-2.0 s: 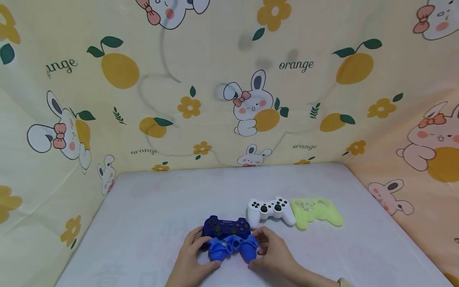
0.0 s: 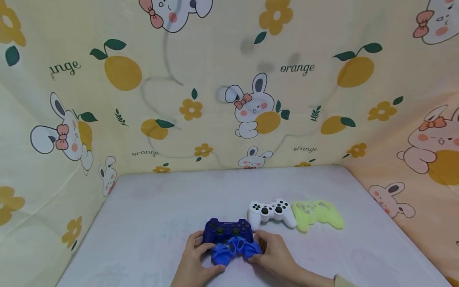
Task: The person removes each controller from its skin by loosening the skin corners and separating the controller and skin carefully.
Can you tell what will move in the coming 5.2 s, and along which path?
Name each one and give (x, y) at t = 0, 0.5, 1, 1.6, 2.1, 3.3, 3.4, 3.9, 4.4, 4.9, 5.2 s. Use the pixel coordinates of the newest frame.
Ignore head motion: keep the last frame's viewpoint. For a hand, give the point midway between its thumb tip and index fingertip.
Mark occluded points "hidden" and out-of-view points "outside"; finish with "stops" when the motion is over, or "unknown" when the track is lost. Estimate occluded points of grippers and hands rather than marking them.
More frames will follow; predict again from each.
blue silicone controller skin: (236, 249) (234, 252) (233, 252) (234, 249) (228, 239) (236, 240) (235, 238) (239, 235) stops
left hand: (226, 257) (225, 258) (225, 260) (223, 254) (223, 246) (213, 236) (212, 237) (215, 239) (215, 242) (215, 240) (219, 245)
right hand: (255, 253) (255, 259) (253, 259) (257, 250) (256, 233) (261, 231) (261, 229) (268, 224) stops

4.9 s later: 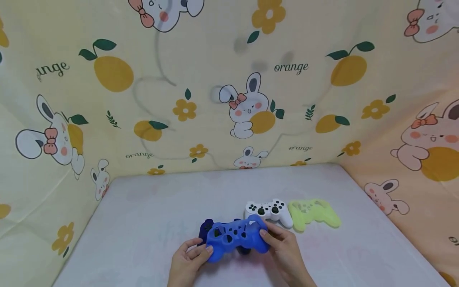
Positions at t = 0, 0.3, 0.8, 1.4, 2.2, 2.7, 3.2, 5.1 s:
blue silicone controller skin: (237, 236) (238, 237) (235, 237) (231, 236) (236, 237) (239, 239) (268, 245) (332, 246)
left hand: (211, 242) (215, 247) (210, 240) (211, 239) (218, 241) (220, 242) (246, 246) (312, 247)
right hand: (264, 224) (265, 225) (263, 226) (260, 228) (263, 228) (263, 229) (293, 236) (352, 240)

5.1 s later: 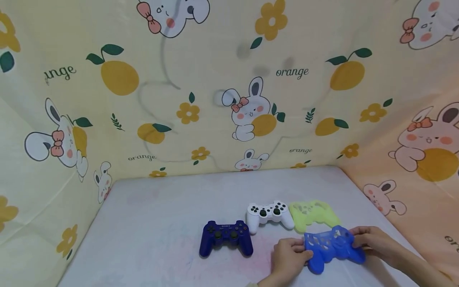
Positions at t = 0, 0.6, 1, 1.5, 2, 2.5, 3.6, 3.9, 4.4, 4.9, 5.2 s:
dark blue game controller: (226, 236) (226, 236) (226, 236) (226, 236) (226, 236) (226, 236) (230, 234) (231, 236) (236, 235) (268, 240) (278, 245)
left hand: (314, 247) (298, 245) (276, 233) (240, 221) (217, 220) (208, 228) (211, 235) (214, 236) (219, 236) (247, 243) (255, 247)
right hand: (353, 240) (355, 233) (346, 218) (313, 224) (275, 225) (261, 228) (256, 238) (255, 241) (259, 237) (290, 240) (300, 243)

